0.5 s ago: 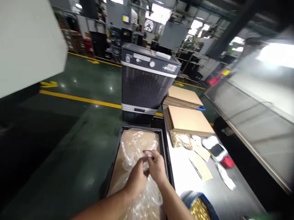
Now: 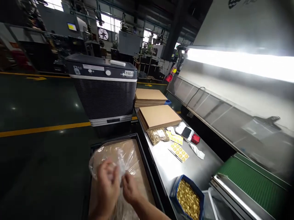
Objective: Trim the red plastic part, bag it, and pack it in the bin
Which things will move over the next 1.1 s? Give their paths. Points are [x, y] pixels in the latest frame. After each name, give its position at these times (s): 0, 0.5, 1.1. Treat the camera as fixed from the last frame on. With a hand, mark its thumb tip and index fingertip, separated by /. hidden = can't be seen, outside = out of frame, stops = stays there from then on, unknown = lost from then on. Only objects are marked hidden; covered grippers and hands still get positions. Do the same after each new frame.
clear plastic bag: [115, 180] [119, 196] [122, 197]
left hand: [123, 166]/[118, 159] [127, 191]/[135, 167] [126, 177]/[127, 173]
right hand: [123, 173]/[119, 180] [123, 180]/[125, 187] [128, 170]/[128, 177]

